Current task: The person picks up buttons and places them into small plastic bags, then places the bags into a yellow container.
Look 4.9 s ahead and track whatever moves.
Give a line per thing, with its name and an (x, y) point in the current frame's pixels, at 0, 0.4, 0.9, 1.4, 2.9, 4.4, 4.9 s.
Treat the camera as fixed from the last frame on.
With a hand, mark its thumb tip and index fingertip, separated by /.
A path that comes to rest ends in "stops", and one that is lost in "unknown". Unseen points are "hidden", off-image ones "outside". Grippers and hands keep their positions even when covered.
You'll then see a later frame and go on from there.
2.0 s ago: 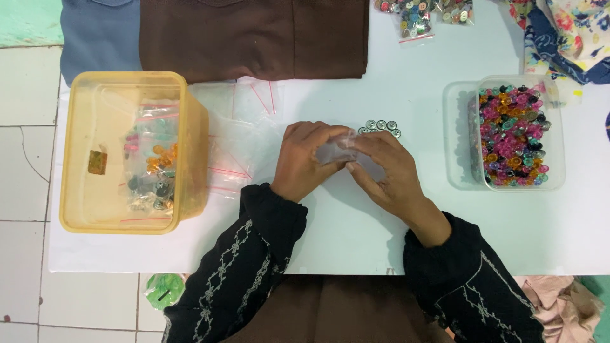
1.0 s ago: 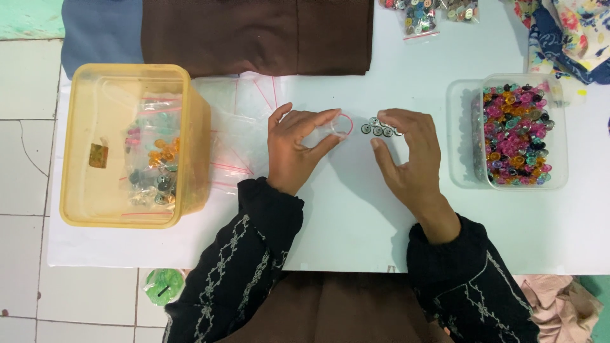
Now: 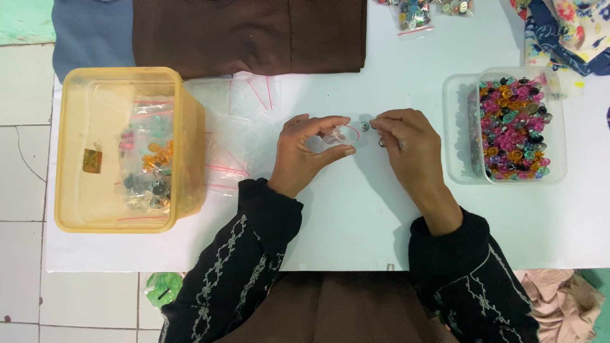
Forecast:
small clear zip bag: (340, 136) (344, 140) (337, 133) (342, 138) (322, 142) (331, 131) (325, 139)
right hand: (383, 126)/(373, 123) (375, 128)/(371, 124) (369, 138)/(362, 117) (378, 135)/(370, 133) (333, 149)/(330, 139) (371, 124)/(362, 122) (350, 129)/(334, 129)

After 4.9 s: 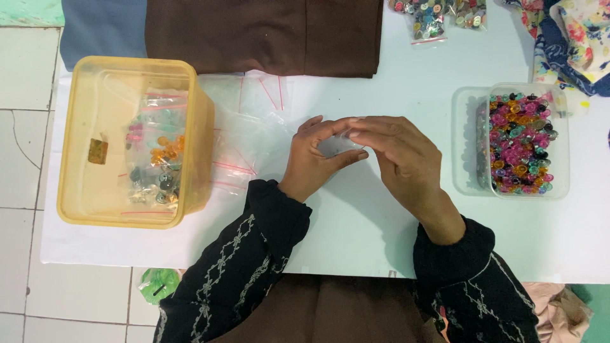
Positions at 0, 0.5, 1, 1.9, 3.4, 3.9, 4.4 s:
small clear zip bag: (338, 144) (339, 128) (338, 127) (344, 142) (358, 144) stops
left hand: (365, 154)/(359, 122) (360, 144)/(350, 108) (359, 141)/(347, 105) (369, 155)/(362, 119) (370, 170)/(369, 138) (369, 152)/(365, 130) (360, 139)/(361, 134)
right hand: (367, 136)/(353, 135) (388, 131)/(375, 111) (370, 143)/(365, 143) (362, 140)/(360, 138) (382, 128)/(381, 136) (379, 130)/(379, 138) (367, 139)/(366, 139)

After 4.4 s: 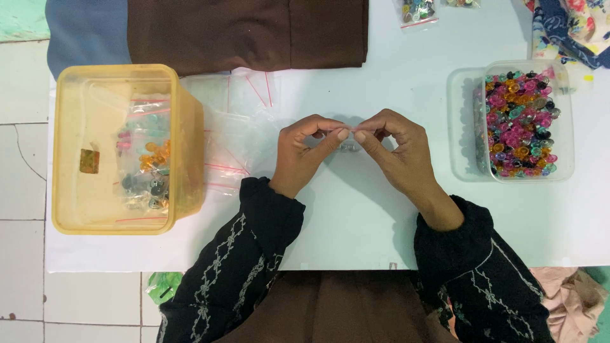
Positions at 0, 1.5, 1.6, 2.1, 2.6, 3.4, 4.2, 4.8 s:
small clear zip bag: (347, 139) (344, 109) (341, 108) (357, 120) (358, 125) (349, 127) (352, 142) (348, 146)
left hand: (348, 132)/(349, 126) (337, 128)/(334, 99) (335, 126)/(332, 97) (332, 122)/(331, 99) (336, 128)/(339, 106) (347, 140)/(342, 110) (351, 143)/(350, 115) (346, 141)/(349, 117)
right hand: (355, 132)/(354, 131) (385, 112)/(382, 101) (382, 112)/(389, 91) (375, 121)/(379, 92) (381, 116)/(374, 99) (356, 136)/(357, 127) (355, 138)/(360, 143) (352, 146)/(358, 147)

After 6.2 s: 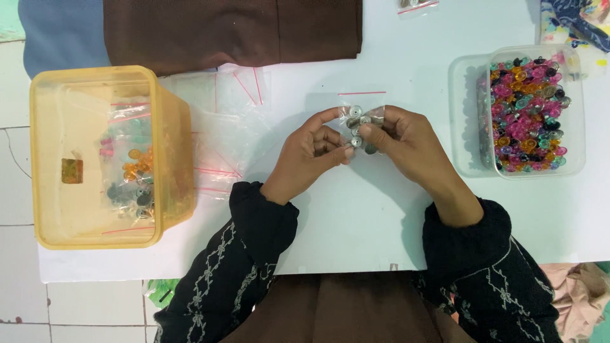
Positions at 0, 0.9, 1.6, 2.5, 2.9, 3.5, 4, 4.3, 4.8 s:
small clear zip bag: (361, 122) (356, 112) (351, 124) (346, 126) (349, 119) (354, 120) (354, 123) stops
left hand: (350, 155)/(344, 110) (348, 147)/(342, 105) (349, 143)/(349, 125) (350, 148)/(348, 118) (346, 151)/(341, 108) (350, 151)/(344, 113) (350, 153)/(344, 109) (350, 148)/(345, 112) (347, 145)/(349, 127)
right hand: (356, 126)/(356, 132) (353, 143)/(359, 149) (350, 152)/(361, 154) (354, 139)/(357, 148) (354, 135)/(359, 142) (355, 139)/(364, 142) (347, 148)/(360, 148) (353, 140)/(361, 148) (359, 130)/(361, 139)

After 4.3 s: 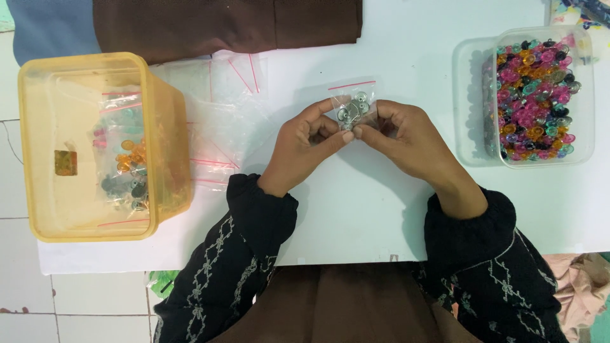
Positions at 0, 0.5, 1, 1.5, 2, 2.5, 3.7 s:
small clear zip bag: (354, 109) (353, 114) (348, 119) (347, 131) (345, 132) (352, 130) (352, 105)
left hand: (349, 137)/(344, 100) (347, 135)/(348, 116) (342, 128)/(342, 134) (342, 127)/(340, 137) (343, 129)/(342, 137) (354, 136)/(352, 126) (348, 128)/(347, 100)
right hand: (352, 129)/(361, 137) (359, 118)/(362, 128) (351, 132)/(359, 139) (356, 125)/(357, 129) (351, 135)/(355, 123) (357, 138)/(354, 116) (373, 105)/(355, 99)

